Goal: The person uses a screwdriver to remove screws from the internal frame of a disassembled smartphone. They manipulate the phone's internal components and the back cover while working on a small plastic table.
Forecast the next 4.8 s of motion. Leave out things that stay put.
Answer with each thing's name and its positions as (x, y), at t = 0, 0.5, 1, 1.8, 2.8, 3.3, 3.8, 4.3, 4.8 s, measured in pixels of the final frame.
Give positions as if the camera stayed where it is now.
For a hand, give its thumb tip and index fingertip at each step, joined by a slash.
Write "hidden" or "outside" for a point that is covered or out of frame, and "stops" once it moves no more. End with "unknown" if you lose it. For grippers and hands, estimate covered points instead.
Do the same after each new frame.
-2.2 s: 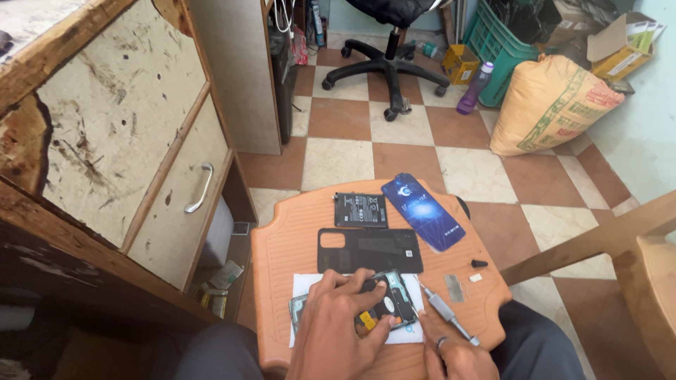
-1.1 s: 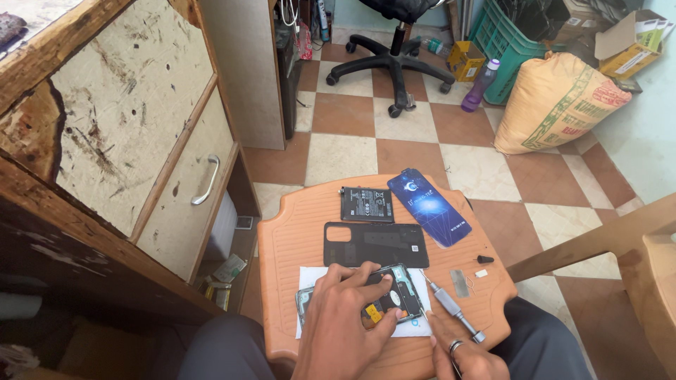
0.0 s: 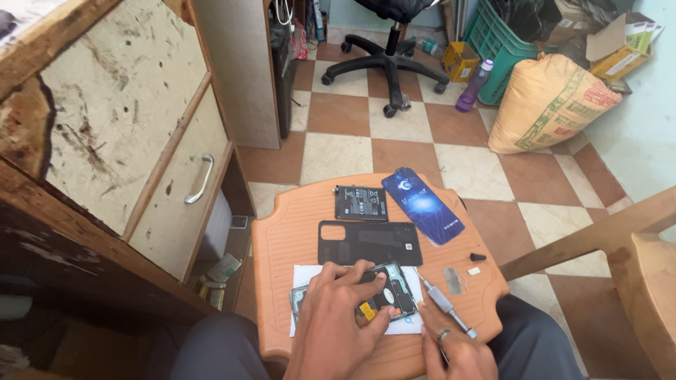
thin metal tweezers: (435, 340) (437, 346) (440, 346) (436, 352) (430, 343) (427, 338) (432, 341) (431, 330) (443, 317)
right hand: (430, 332)/(426, 307) (433, 341)/(428, 312) (437, 339)/(429, 311) (426, 338)/(431, 317) (416, 325)/(423, 306) (425, 328)/(426, 306) (427, 333)/(427, 310) (437, 329)/(424, 303) (433, 319)/(431, 294)

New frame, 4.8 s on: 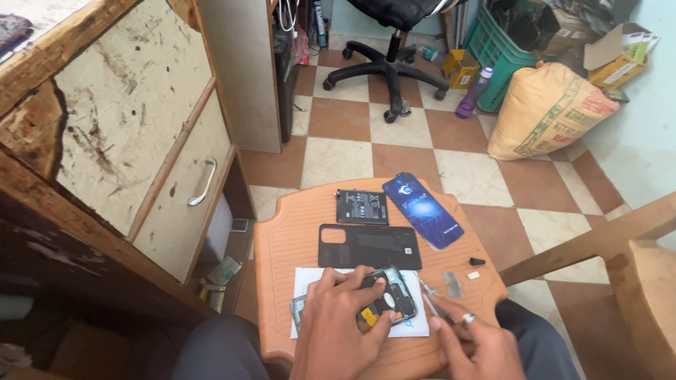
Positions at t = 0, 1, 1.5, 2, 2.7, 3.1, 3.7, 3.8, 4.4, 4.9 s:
thin metal tweezers: (444, 320) hidden hidden hidden hidden (431, 328) hidden hidden hidden hidden
left hand: (390, 321)/(383, 283) (393, 332)/(382, 283) (390, 333)/(381, 286) (392, 334)/(384, 285) (393, 330)/(382, 288) (392, 331)/(382, 289) stops
right hand: (433, 322)/(432, 298) (427, 340)/(421, 308) (427, 329)/(417, 300) (431, 336)/(426, 309) (427, 327)/(422, 302) (430, 329)/(428, 304) (424, 324)/(416, 296) (423, 321)/(414, 293) (426, 327)/(417, 299) (424, 327)/(414, 298)

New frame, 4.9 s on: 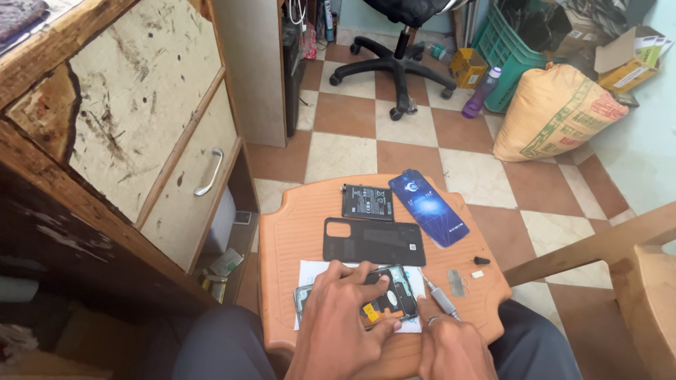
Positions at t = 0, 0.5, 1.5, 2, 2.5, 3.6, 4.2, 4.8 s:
thin metal tweezers: hidden hidden hidden hidden (427, 297) (431, 317) (418, 305) (420, 294)
right hand: (429, 322)/(419, 294) (428, 311)/(417, 285) (427, 306)/(417, 284) (429, 312)/(417, 286) (424, 297)/(420, 277) (427, 315)/(422, 297) (416, 305)/(420, 303) (413, 295)/(416, 294)

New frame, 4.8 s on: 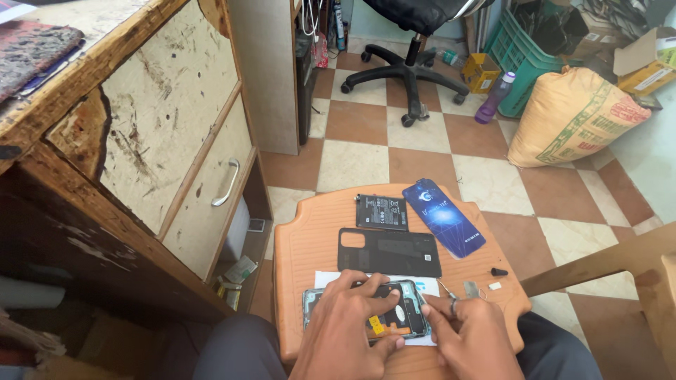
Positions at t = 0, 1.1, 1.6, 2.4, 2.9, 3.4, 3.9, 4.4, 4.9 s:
right hand: (425, 307)/(428, 307) (428, 311)/(430, 312) (424, 306)/(423, 295) (422, 308)/(427, 311) (438, 320)/(425, 293) (444, 327)/(426, 296) (456, 332)/(427, 291) (455, 337)/(429, 297) (449, 340)/(429, 303)

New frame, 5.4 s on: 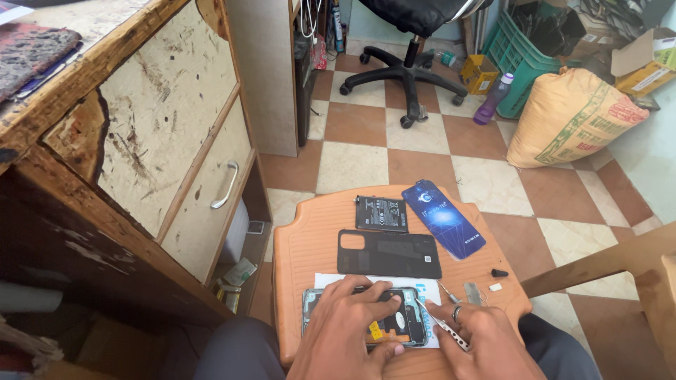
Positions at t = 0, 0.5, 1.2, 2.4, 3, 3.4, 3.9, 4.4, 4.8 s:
left hand: (399, 355)/(394, 303) (393, 357)/(392, 305) (384, 358)/(394, 297) (375, 358)/(394, 308) (374, 361)/(396, 308) (376, 361)/(395, 308) (383, 361)/(397, 313) (388, 354)/(394, 313) (387, 353)/(393, 313)
right hand: (439, 329)/(427, 302) (439, 336)/(434, 313) (444, 343)/(441, 336) (444, 348)/(443, 342) (447, 341)/(443, 325) (447, 345)/(449, 333) (442, 342)/(446, 340) (451, 345)/(449, 329) (447, 330)/(447, 322)

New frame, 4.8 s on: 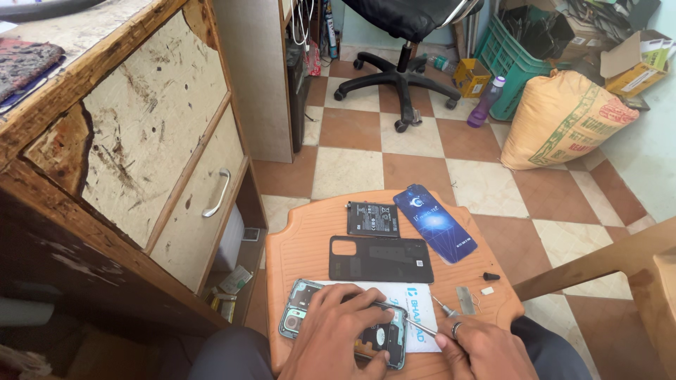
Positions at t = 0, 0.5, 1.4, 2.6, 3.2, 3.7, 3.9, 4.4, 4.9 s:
thin metal tweezers: (436, 337) (439, 338) (436, 331) (438, 340) (439, 344) (436, 345) (436, 343) (438, 341) (434, 353)
left hand: (379, 359)/(385, 319) (379, 359)/(385, 317) (379, 358)/(384, 319) (381, 351)/(384, 318) (377, 328)/(370, 313) (365, 314)/(362, 304) (366, 308)/(357, 294) (319, 288)/(283, 275) (323, 294)/(293, 264)
right hand: (439, 335)/(441, 327) (438, 344)/(439, 326) (441, 333)/(438, 319) (437, 343)/(432, 318) (435, 350)/(433, 331) (431, 354)/(434, 334) (434, 350)/(436, 339) (436, 352)/(436, 338) (429, 361)/(432, 349)

